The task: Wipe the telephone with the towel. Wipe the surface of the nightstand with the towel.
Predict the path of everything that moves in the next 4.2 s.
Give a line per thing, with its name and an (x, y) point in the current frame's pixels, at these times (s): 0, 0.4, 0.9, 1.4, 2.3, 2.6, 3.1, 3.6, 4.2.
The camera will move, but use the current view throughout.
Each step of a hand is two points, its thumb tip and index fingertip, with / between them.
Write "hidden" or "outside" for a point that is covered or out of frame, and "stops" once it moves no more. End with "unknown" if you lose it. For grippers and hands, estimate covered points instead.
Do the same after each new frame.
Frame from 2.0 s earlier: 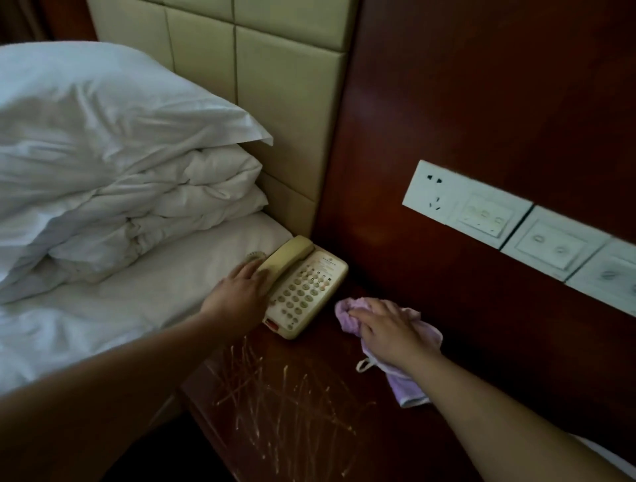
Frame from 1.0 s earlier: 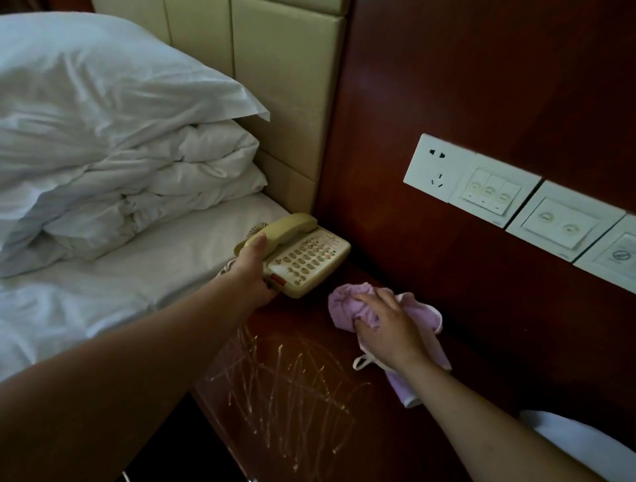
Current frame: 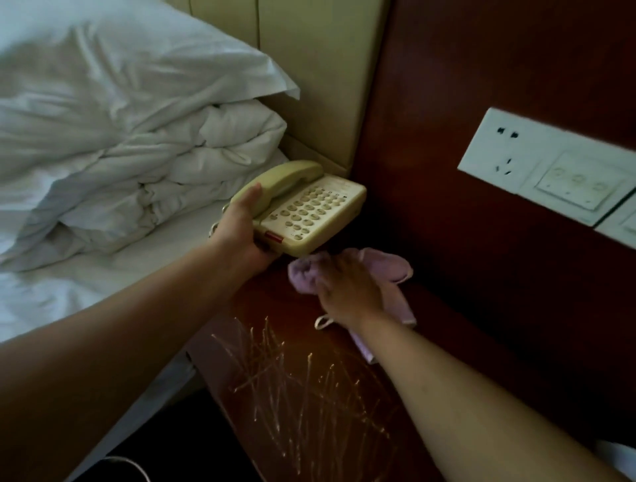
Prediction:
beige corded telephone: (300, 207) (302, 200) (293, 216) (318, 254) (330, 267) (324, 266) stops
pink-purple towel: (366, 281) (387, 278) (338, 273) (466, 349) (491, 385) outside (518, 404) (491, 369) outside
left hand: (272, 186)/(281, 205) (259, 183)/(275, 205) (255, 197)/(271, 217) (297, 239)/(304, 256) (325, 300)/(318, 280) (434, 426)/(433, 409) (470, 427)/(461, 390) (447, 358)/(440, 338) outside
right hand: (322, 283)/(319, 271) (344, 273)/(337, 266) (282, 273)/(283, 257) (422, 339)/(407, 325) (436, 371)/(426, 344) outside/(471, 431) (451, 403)/(452, 353) (449, 345)/(456, 305) outside/(515, 475)

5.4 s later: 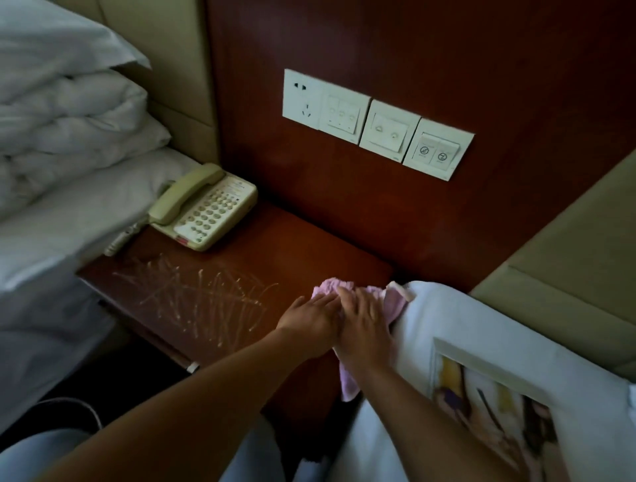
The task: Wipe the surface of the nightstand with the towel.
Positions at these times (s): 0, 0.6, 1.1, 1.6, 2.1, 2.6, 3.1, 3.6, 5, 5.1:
pink-purple towel: (365, 318) (363, 313) (358, 321) (324, 412) (346, 312) (320, 278) (320, 390) (318, 327) (299, 399) (300, 383)
left hand: (343, 314)/(348, 292) (333, 318)/(346, 286) (328, 317)/(342, 294) (287, 432)/(304, 380) (303, 304)/(314, 278) (273, 278)/(285, 258) (260, 402)/(280, 355) (268, 321)/(285, 294) (242, 424)/(255, 369) (249, 398)/(259, 348)
right hand: (335, 322)/(340, 292) (340, 313)/(347, 292) (333, 316)/(342, 297) (286, 424)/(299, 374) (308, 311)/(313, 277) (280, 282)/(287, 255) (276, 400)/(284, 361) (279, 330)/(285, 297) (247, 417)/(253, 366) (244, 402)/(257, 346)

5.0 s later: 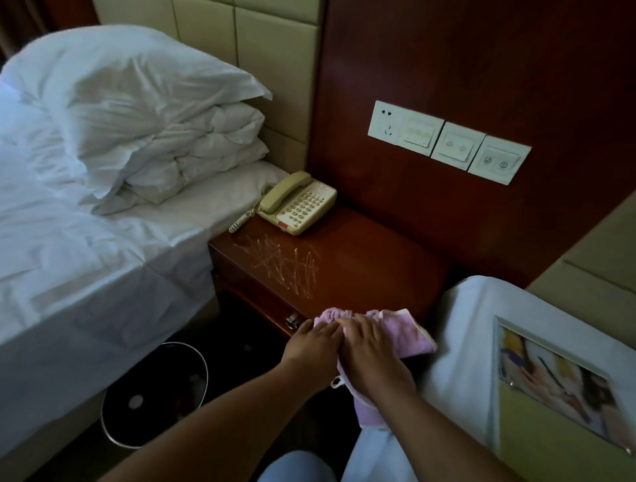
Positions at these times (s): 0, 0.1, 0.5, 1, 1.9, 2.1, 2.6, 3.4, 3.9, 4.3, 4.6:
pink-purple towel: (382, 346) (382, 334) (372, 261) (354, 260) (364, 298) (357, 265) (341, 256) (351, 320) (331, 262) (318, 284) (345, 320)
left hand: (338, 356)/(346, 319) (343, 339)/(348, 305) (339, 260)/(345, 242) (319, 261)/(326, 237) (325, 300)/(334, 279) (321, 266)/(329, 246) (306, 258)/(310, 232) (311, 325)/(318, 292) (301, 256)/(303, 236) (284, 287)/(287, 259) (307, 330)/(311, 290)
right hand: (339, 356)/(342, 321) (337, 343)/(344, 306) (340, 268)/(345, 243) (322, 270)/(326, 240) (325, 304)/(330, 273) (325, 275)/(330, 246) (309, 267)/(312, 237) (311, 335)/(321, 298) (297, 267)/(304, 242) (282, 291)/(285, 259) (301, 334)/(310, 294)

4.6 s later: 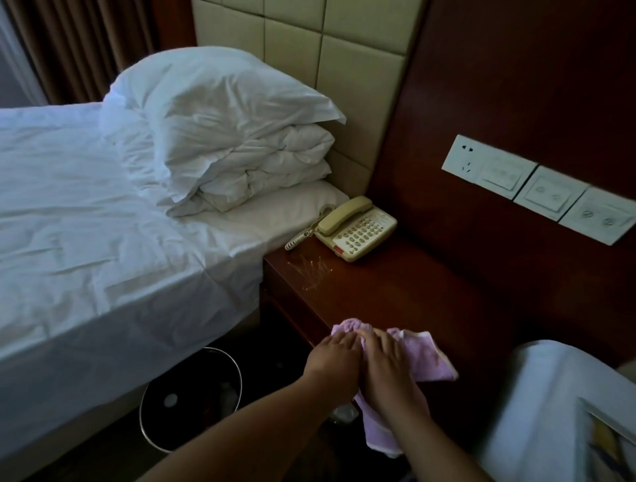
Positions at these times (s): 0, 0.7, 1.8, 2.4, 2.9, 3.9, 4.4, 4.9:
pink-purple towel: (397, 367) (375, 297) (374, 337) (347, 285) (322, 291) (337, 281) (326, 295) (411, 375)
left hand: (355, 369)/(364, 326) (343, 285)/(347, 265) (341, 323)/(348, 298) (317, 262)/(326, 250) (289, 280)/(293, 261) (305, 265)/(310, 243) (289, 292)/(290, 272) (367, 400)/(365, 342)
right hand: (348, 372)/(362, 329) (337, 298)/(347, 270) (332, 327)/(347, 303) (320, 266)/(326, 258) (288, 282)/(289, 265) (301, 273)/(310, 249) (290, 283)/(289, 272) (364, 391)/(365, 348)

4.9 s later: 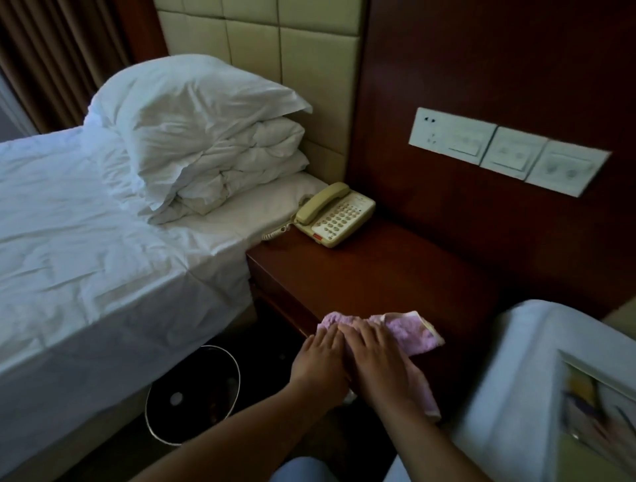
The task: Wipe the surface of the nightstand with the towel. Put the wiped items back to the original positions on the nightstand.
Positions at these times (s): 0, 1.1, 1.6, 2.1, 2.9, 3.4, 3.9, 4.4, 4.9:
pink-purple towel: (392, 347) outside outside outside outside stops
large beige display stand with photo: (598, 427) (598, 427) (598, 427) (598, 427) (597, 465) (598, 454) (599, 436) (566, 393) (508, 365)
left hand: (348, 374)/(343, 321) outside/(435, 416) outside outside outside outside/(560, 460) outside/(552, 394) (510, 463)/(508, 437) (434, 448)/(434, 428)
right hand: (348, 367)/(345, 326) (424, 390)/(446, 369) outside outside outside outside outside outside outside

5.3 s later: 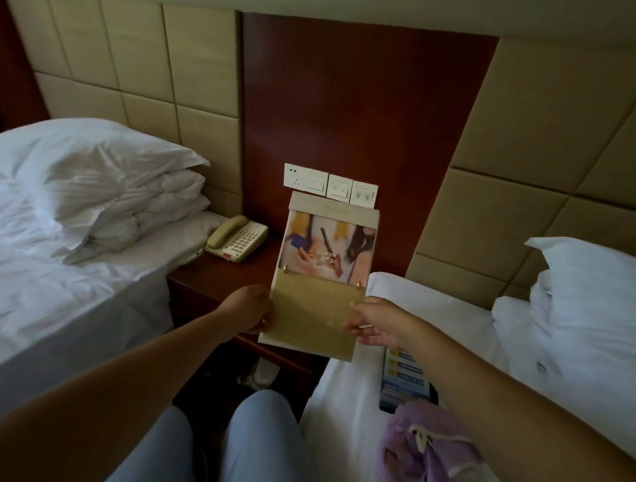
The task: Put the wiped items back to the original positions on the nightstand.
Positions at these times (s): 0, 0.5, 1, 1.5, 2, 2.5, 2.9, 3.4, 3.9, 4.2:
large beige display stand with photo: (321, 275) (298, 247) (295, 217) (290, 216) (286, 214) stops
small blue sign card: (405, 378) (405, 378) (405, 378) (405, 378) (405, 378) (405, 378) (405, 378) (405, 378) (397, 360) (370, 322)
left hand: (270, 302)/(274, 302) (253, 275)/(258, 275) (260, 238)/(265, 240) (258, 231)/(259, 238) (253, 235)/(252, 240) (296, 273)/(288, 249) (359, 315)/(347, 282) (380, 377)/(371, 375) (377, 363)/(380, 368) (350, 332)/(353, 338)
right hand: (352, 305)/(350, 309) (326, 276)/(328, 278) (310, 247)/(308, 246) (301, 270)/(302, 261) (304, 270)/(301, 257) (320, 274)/(326, 260) (390, 323)/(398, 297) (443, 390)/(433, 380) (417, 369)/(414, 371) (385, 336)/(379, 332)

